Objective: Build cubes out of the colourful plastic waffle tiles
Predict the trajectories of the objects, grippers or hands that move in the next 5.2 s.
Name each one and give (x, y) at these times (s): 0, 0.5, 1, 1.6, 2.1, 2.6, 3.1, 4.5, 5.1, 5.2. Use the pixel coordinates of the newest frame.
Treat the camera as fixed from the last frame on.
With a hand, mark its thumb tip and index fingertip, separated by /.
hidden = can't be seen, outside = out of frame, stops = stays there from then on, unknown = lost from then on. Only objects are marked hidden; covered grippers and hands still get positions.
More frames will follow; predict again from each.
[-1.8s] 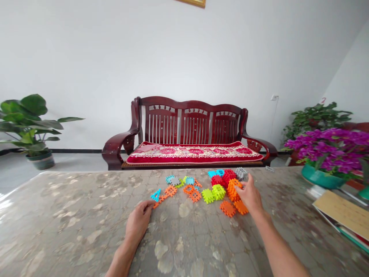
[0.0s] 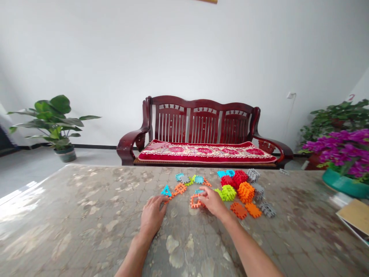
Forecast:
orange open square frame tile: (195, 202) (194, 203) (190, 211) stops
orange triangle tile: (172, 195) (170, 196) (174, 206) (174, 206) (175, 204) stops
right hand: (202, 197)/(198, 190) (204, 206)/(198, 199) (208, 210)/(203, 197) (211, 212)/(202, 203) (212, 214)/(207, 200) (205, 211)/(204, 199) (207, 210)/(205, 198) (208, 210)/(207, 196) (193, 199)/(191, 191) (188, 195)/(187, 187)

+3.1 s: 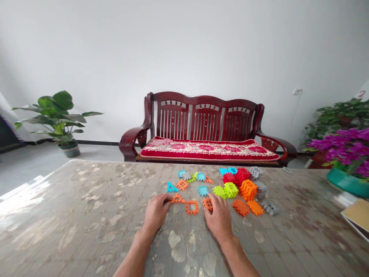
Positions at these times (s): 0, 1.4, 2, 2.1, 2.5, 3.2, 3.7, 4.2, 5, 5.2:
orange lattice square tile: (208, 204) (208, 203) (210, 204) (210, 204) (210, 204) (210, 204) (209, 205) (215, 207) (223, 210) (228, 211)
orange lattice square tile: (182, 185) (182, 185) (182, 185) (182, 185) (182, 185) (208, 196) (208, 200) (214, 205) (222, 208) (227, 208)
right hand: (208, 207)/(207, 195) (210, 207)/(209, 193) (195, 195)/(193, 188) (190, 191)/(189, 184) (184, 190)/(186, 184) (211, 200)/(214, 188) (208, 205)/(211, 194) (218, 210)/(217, 203) (226, 215)/(226, 213) (231, 215)/(231, 214)

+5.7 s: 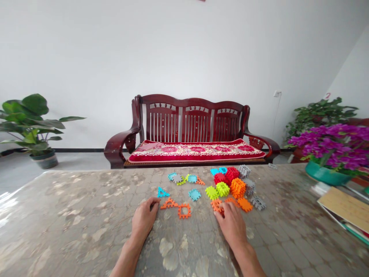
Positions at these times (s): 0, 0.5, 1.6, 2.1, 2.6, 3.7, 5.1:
bright orange solid square tile: (245, 205) (245, 205) (243, 204) (248, 206) (248, 185) (239, 182) (240, 183)
right hand: (219, 211)/(220, 209) (228, 206)/(229, 203) (243, 207)/(248, 203) (247, 208)/(255, 203) (247, 188)/(256, 182) (238, 185)/(238, 178) (210, 197)/(212, 192)

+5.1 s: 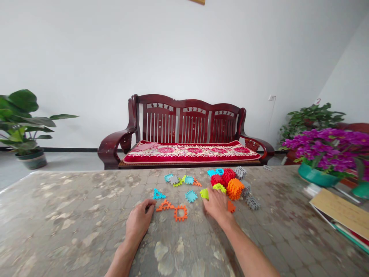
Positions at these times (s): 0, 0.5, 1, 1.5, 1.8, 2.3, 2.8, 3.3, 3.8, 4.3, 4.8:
lime green square tile: (205, 194) (202, 195) (204, 188) (217, 184) (218, 186) stops
right hand: (207, 198)/(208, 193) (207, 201)/(206, 193) (207, 193)/(208, 183) (220, 190)/(222, 183) (221, 190)/(223, 183) (227, 191)/(225, 187) (231, 211)/(233, 201) (230, 208)/(233, 200) (220, 212)/(221, 202) stops

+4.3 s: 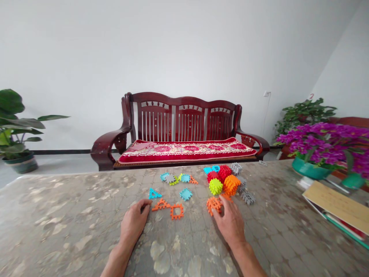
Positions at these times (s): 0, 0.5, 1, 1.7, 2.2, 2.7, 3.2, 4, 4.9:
orange lattice square tile: (214, 206) (213, 206) (214, 207) (222, 201) (226, 200) (226, 200) (225, 201) (223, 202) (210, 209)
orange lattice square tile: (214, 203) (213, 204) (214, 205) (221, 199) (225, 198) (226, 197) (224, 198) (223, 199) (209, 206)
right hand: (216, 209)/(219, 198) (215, 211)/(218, 199) (216, 212)/(218, 199) (223, 206)/(228, 194) (228, 203)/(234, 194) (228, 203)/(234, 194) (224, 203)/(231, 192) (223, 205)/(229, 194) (212, 214)/(212, 208)

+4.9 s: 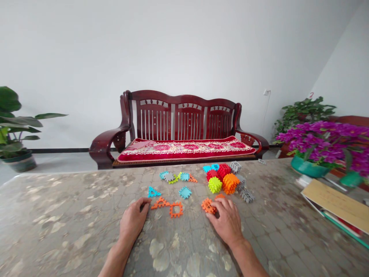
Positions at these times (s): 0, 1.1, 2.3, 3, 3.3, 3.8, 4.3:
left hand: (147, 204)/(150, 203) (147, 204)/(150, 203) (147, 204)/(150, 203) (147, 204)/(151, 203) (147, 204)/(151, 203) (154, 208)/(156, 202) (155, 208)/(156, 206)
right hand: (211, 212)/(211, 206) (224, 206)/(224, 198) (214, 209)/(211, 206) (204, 213)/(200, 213) (199, 198)/(195, 192) (195, 184)/(193, 183) (192, 185)/(189, 184)

